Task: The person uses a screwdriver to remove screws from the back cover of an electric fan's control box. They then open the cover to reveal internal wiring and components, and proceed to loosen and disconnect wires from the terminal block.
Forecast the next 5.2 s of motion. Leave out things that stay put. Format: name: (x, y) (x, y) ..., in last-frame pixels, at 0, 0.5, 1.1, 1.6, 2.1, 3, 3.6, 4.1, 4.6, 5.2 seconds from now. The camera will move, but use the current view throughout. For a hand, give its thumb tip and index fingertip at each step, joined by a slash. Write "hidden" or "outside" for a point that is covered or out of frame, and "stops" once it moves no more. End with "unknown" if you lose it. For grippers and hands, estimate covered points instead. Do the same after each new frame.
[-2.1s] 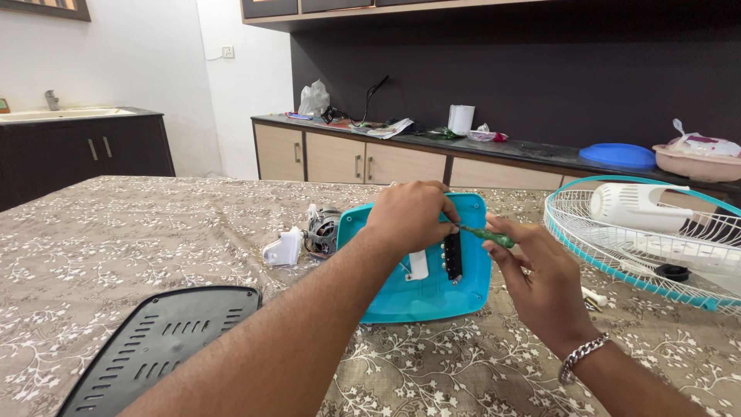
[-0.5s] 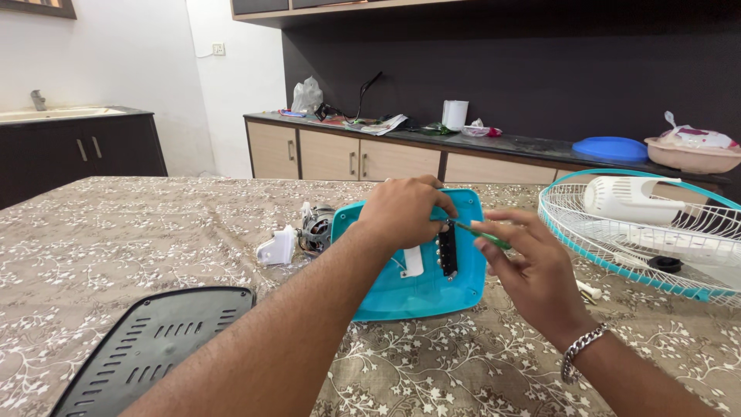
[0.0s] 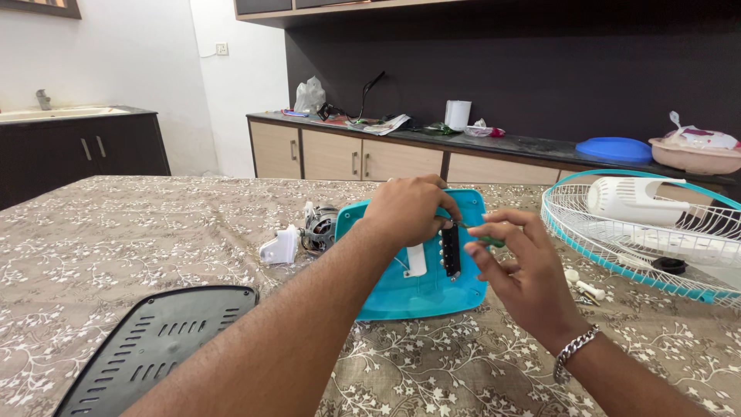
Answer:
green-handled screwdriver: (484, 237) (484, 235) (488, 237) (483, 236) (484, 235) (477, 231) (491, 227) (521, 274) (504, 245) (469, 246)
left hand: (443, 231)/(456, 222) (445, 231)/(455, 222) (448, 232)/(456, 223) (447, 232)/(456, 223) (449, 230)/(459, 224) (449, 232)/(458, 226) (449, 230)/(458, 224) (451, 237)/(450, 224) (447, 227)/(454, 222) (467, 201)/(463, 190)
right hand: (477, 249)/(472, 235) (486, 249)/(481, 225) (486, 253)/(480, 229) (476, 250)/(471, 226) (479, 252)/(469, 226) (481, 250)/(475, 218) (488, 236)/(485, 219) (518, 231)/(511, 246) (488, 240)/(480, 254) (454, 247)/(453, 261)

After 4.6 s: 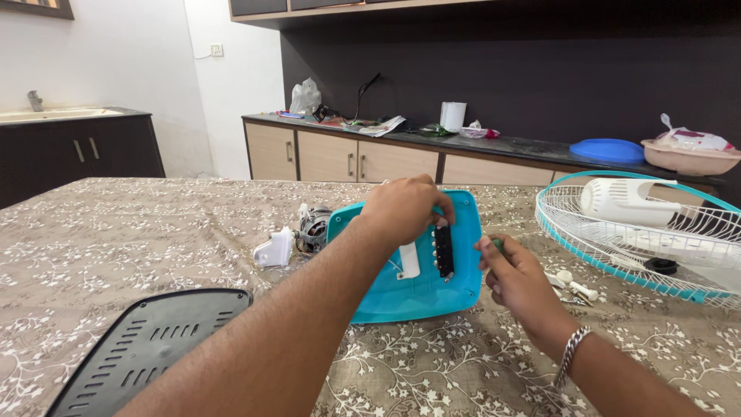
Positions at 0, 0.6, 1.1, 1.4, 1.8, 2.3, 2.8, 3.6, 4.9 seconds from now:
green-handled screwdriver: (497, 246) (464, 246) (439, 264) (430, 271) (430, 296) (454, 299) (555, 282) (545, 352) (545, 352)
left hand: (441, 228)/(448, 223) (460, 202)/(457, 191) (272, 264)/(275, 256) (228, 335)/(223, 325) (235, 337)/(231, 329) (237, 335)/(229, 332) (251, 286)/(241, 282) (455, 342)/(451, 337) (448, 348)/(441, 347)
right hand: (482, 241)/(474, 255) (448, 248)/(447, 261) (421, 267)/(424, 279) (412, 276)/(414, 284) (409, 304)/(415, 316) (434, 308)/(441, 318) (543, 282)/(543, 289) (588, 311)/(587, 302) (580, 306)/(569, 299)

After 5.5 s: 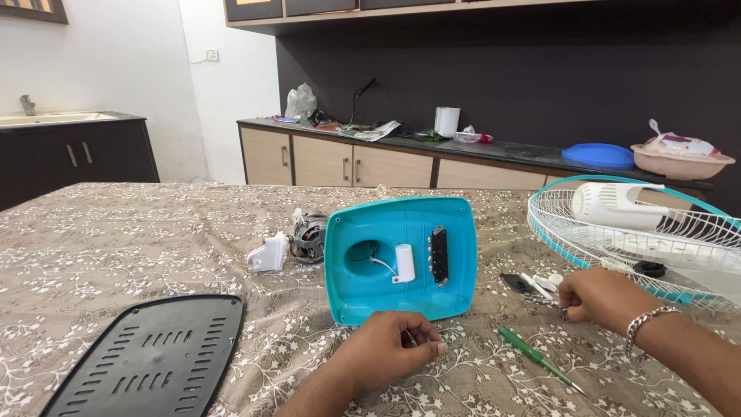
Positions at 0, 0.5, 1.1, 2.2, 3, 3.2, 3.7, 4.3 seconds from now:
bunch of small metal screws: (559, 308) (558, 298) hidden (416, 329) stops
left hand: (441, 353)/(434, 351) (443, 342)/(434, 343) (404, 286)/(446, 303) (372, 287)/(435, 290) (371, 286)/(433, 289) (369, 285)/(431, 287) (368, 291)/(430, 291) (361, 295)/(429, 292)
right hand: (571, 318)/(570, 309) (564, 299)/(560, 297) (491, 297)/(482, 297) (530, 331)/(542, 340) (556, 280)/(555, 302) (616, 280)/(614, 279) (564, 311)/(570, 309) (542, 299)/(548, 305)

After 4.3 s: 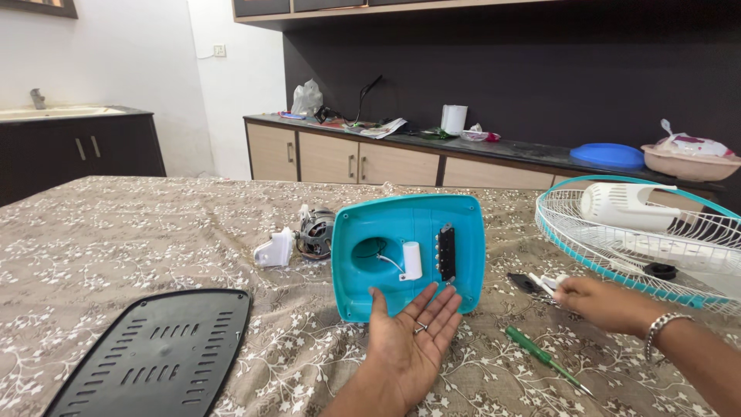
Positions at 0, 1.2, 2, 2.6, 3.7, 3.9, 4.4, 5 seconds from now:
bunch of small metal screws: (420, 328) (411, 338) (290, 304) (222, 285) hidden hidden (232, 304) (235, 300)
left hand: (368, 291)/(437, 289) (367, 306)/(420, 293) (252, 272)/(247, 286) (242, 266)/(243, 282) (238, 302)/(244, 295) (234, 303)/(247, 290) (219, 314)/(247, 283) (231, 317)/(236, 288)
right hand: (551, 298)/(556, 304) (447, 263)/(445, 282) (435, 307)/(438, 326) (438, 314)/(438, 330) (437, 320)/(442, 335) (435, 321)/(440, 337) (441, 311)/(447, 329) (445, 316)/(449, 331)

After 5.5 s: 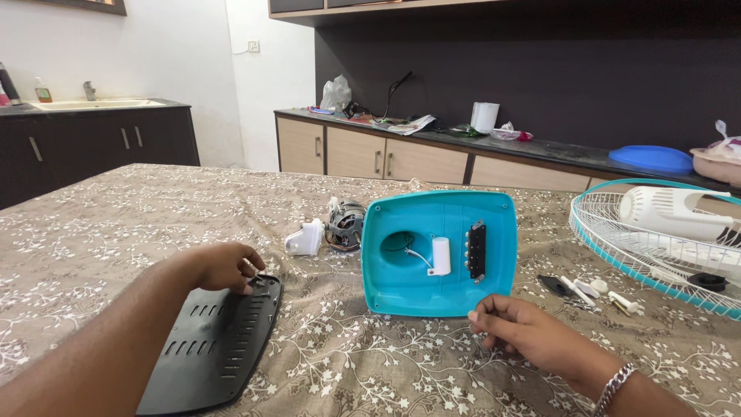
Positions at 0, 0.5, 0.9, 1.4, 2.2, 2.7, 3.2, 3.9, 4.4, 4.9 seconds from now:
green-handled screwdriver: hidden hidden hidden hidden (576, 362) (570, 357) (563, 271) (510, 323) stops
left hand: (246, 293)/(259, 268) (260, 311)/(270, 275) (262, 299)/(272, 274) (260, 298)/(269, 270) (272, 305)/(275, 271) (286, 265)/(283, 245) (440, 240)/(447, 212) (460, 292)/(498, 244) (465, 296)/(488, 246) (467, 296)/(489, 246)
right hand: (471, 316)/(475, 330) (472, 319)/(474, 333) (473, 320)/(473, 334) (471, 319)/(473, 335) (518, 303)/(532, 314) (546, 350)/(554, 346) (575, 264)/(558, 276) (513, 311)/(500, 324) (508, 310)/(479, 310) (506, 306)/(476, 315)

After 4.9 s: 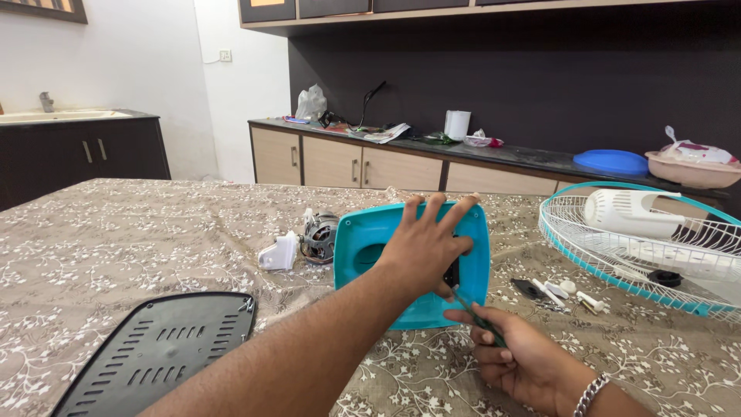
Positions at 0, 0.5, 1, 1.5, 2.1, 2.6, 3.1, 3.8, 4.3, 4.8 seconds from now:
green-handled screwdriver: (482, 322) (480, 322) (480, 318) (480, 315) (461, 297) (462, 294) (464, 291) (465, 304) (490, 316) (479, 319)
left hand: (441, 302)/(460, 251) (442, 302)/(461, 247) (452, 258)/(468, 184) (438, 203)/(419, 203) (441, 209)/(420, 203) (438, 203)/(416, 206) (438, 203)/(416, 202) (436, 214)/(414, 202) (439, 295)/(469, 221) (437, 299)/(455, 232)
right hand: (479, 309)/(451, 320) (477, 309)/(460, 319) (478, 309)/(459, 320) (474, 304)/(455, 319) (467, 306)/(482, 324) (465, 300)/(477, 325) (471, 299)/(477, 307) (475, 311)/(473, 331) (489, 298)/(471, 314) (477, 302)/(454, 314)

